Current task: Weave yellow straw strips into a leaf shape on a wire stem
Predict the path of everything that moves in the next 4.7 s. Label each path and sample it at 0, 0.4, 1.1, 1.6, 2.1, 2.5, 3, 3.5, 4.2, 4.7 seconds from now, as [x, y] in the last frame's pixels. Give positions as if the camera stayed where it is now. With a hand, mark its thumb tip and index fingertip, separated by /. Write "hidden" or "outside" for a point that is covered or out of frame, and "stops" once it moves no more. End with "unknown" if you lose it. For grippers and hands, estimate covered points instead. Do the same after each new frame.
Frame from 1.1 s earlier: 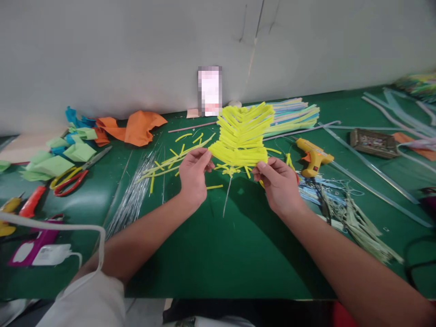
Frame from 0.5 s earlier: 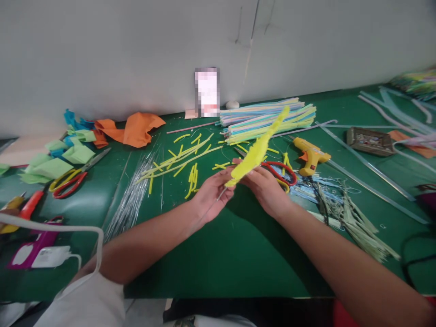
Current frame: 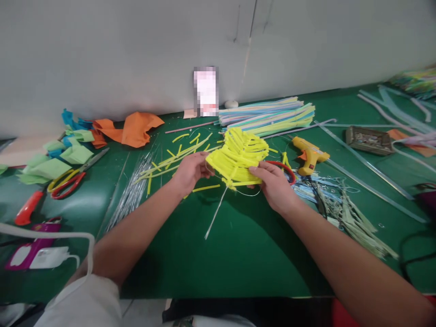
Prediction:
yellow woven leaf on wire stem: [237, 159] [232, 158] [227, 167] [224, 171] [226, 171] [224, 168] stops
scissors with red and yellow handles: [281, 171] [281, 171] [261, 167] [259, 167] [266, 157] [240, 169] [235, 176] [249, 185] [244, 192] [238, 192]
left hand: [208, 155]/[210, 157] [209, 155]/[208, 148] [209, 169]/[214, 155] [209, 176]/[209, 171] [209, 191]/[211, 193] [208, 190]/[208, 190] [203, 186]/[206, 188] [202, 183]/[205, 184] [205, 179]/[204, 179] [204, 179]/[203, 177]
right hand: [243, 167]/[247, 172] [241, 168]/[241, 158] [252, 163]/[250, 160] [264, 176]/[266, 166] [265, 164]/[275, 144] [233, 172]/[235, 159] [233, 183]/[229, 169] [244, 195]/[251, 178] [250, 199]/[246, 187] [243, 200]/[238, 186]

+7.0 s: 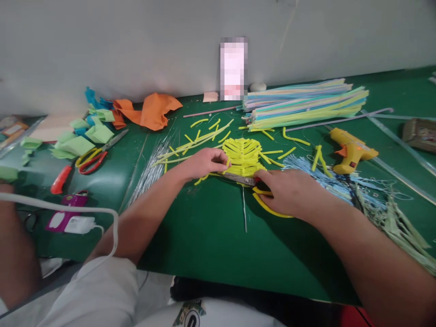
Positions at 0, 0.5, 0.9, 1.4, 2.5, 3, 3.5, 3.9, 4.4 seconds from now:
scissors with red and yellow handles: [256, 184] [255, 184] [253, 182] [251, 184] [251, 183] [252, 183] [285, 163] [290, 159] [294, 157]
left hand: [224, 168]/[223, 166] [224, 169]/[222, 167] [225, 169]/[222, 167] [225, 168]/[222, 166] [226, 169]/[222, 166] [226, 165]/[222, 164] [223, 160]/[222, 159] [213, 161]/[221, 160] [260, 181]/[269, 168]
right hand: [257, 190]/[257, 181] [248, 203]/[255, 182] [244, 208]/[254, 180] [250, 191]/[251, 181] [253, 187]/[253, 183] [255, 188]/[252, 181] [279, 166]/[285, 157] [287, 162]/[295, 156] [288, 161]/[296, 154]

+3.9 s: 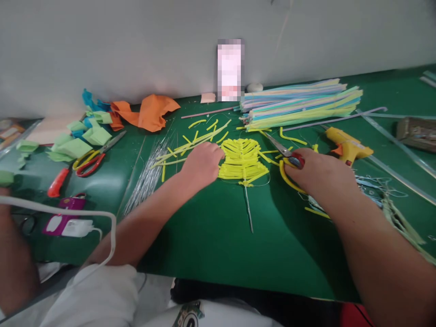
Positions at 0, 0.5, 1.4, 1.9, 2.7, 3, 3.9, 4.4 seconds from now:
scissors with red and yellow handles: [287, 158] [298, 157] [300, 156] [300, 156] [330, 153] [331, 187] [303, 199] [299, 196]
left hand: [212, 162]/[219, 161] [258, 181]/[266, 168] [262, 171]/[261, 173] [261, 171]/[261, 174] [264, 173]/[264, 171] [265, 166]/[262, 168] stops
right hand: [285, 162]/[293, 156] [285, 160]/[294, 153] [284, 162]/[293, 154] [284, 162]/[292, 154] [311, 159]/[322, 149] [320, 195]/[325, 186] [295, 206]/[302, 199] [293, 204]/[293, 191]

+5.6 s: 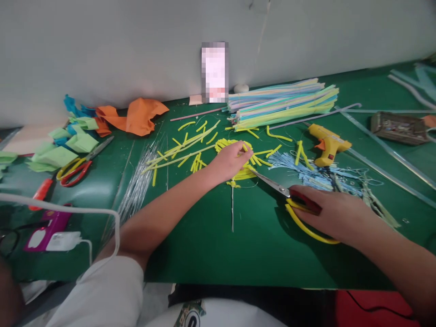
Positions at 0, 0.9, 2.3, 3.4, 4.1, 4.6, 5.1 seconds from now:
yellow woven leaf on wire stem: [234, 160] [234, 160] [242, 131] [246, 138] [269, 135] [276, 131] [277, 131]
scissors with red and yellow handles: [292, 197] [325, 174] stops
left hand: [252, 150]/[247, 156] [211, 146]/[206, 149] [232, 133]/[226, 140] [237, 144]/[233, 146] [241, 145]/[240, 131] [237, 142]/[232, 142] [239, 145]/[234, 146]
right hand: [294, 205]/[290, 193] [255, 171]/[265, 172] [268, 146]/[267, 149] [267, 149]/[272, 155] [275, 142]/[271, 142] [278, 142]/[281, 145] [279, 142]/[279, 145]

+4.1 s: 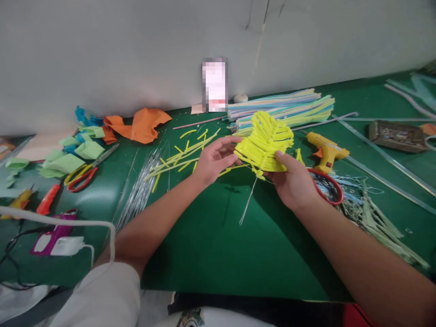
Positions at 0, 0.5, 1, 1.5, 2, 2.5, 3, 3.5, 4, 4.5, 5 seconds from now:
yellow woven leaf on wire stem: [266, 144] [272, 140] [273, 140] [272, 140] [272, 140] [269, 142] [256, 154] [249, 158] [247, 157] [253, 149] [260, 144]
long yellow strip: [184, 154] [184, 154] [184, 154] [184, 154] [184, 154] [184, 154] [184, 154] [184, 154] [193, 138] [185, 107] [187, 126]
left hand: [238, 154]/[237, 140] [235, 150]/[230, 151] [237, 153]/[233, 154] [237, 154]/[233, 155] [235, 155]/[229, 159] [240, 154]/[233, 157] [189, 154]/[191, 153] [191, 146]/[192, 146] [187, 139]/[188, 138] [186, 117]/[181, 118] [174, 101]/[174, 120]
right hand: [271, 150]/[268, 151] [274, 151]/[277, 154] [275, 151]/[275, 154] [274, 152]/[277, 156] [275, 152]/[278, 154] [276, 151]/[283, 152] [261, 157]/[260, 156] [253, 163]/[254, 160] [259, 158]/[260, 159] [262, 157]/[263, 152] [269, 156]/[270, 149]

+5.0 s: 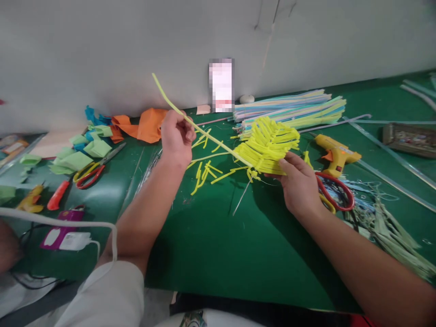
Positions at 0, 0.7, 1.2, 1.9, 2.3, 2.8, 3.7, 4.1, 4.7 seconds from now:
yellow woven leaf on wire stem: [267, 146] [268, 146] [269, 149] [251, 152] [248, 156] [256, 165] [276, 148] stops
long yellow strip: [196, 127] [218, 146] [212, 144] [262, 174] [253, 184] [244, 185] [194, 139] [200, 137] [219, 148]
left hand: [181, 102]/[181, 120] [205, 133]/[204, 139] [221, 122]/[221, 131] [252, 141]/[252, 169] [231, 134]/[248, 172] [232, 176]/[233, 184] [164, 114]/[178, 127] [166, 119]/[180, 128] [188, 130]/[197, 138]
right hand: [276, 158]/[278, 152] [277, 157]/[280, 152] [285, 155]/[280, 149] [283, 167]/[263, 159] [266, 175]/[253, 174] [270, 167]/[278, 147] [279, 156]/[274, 155] stops

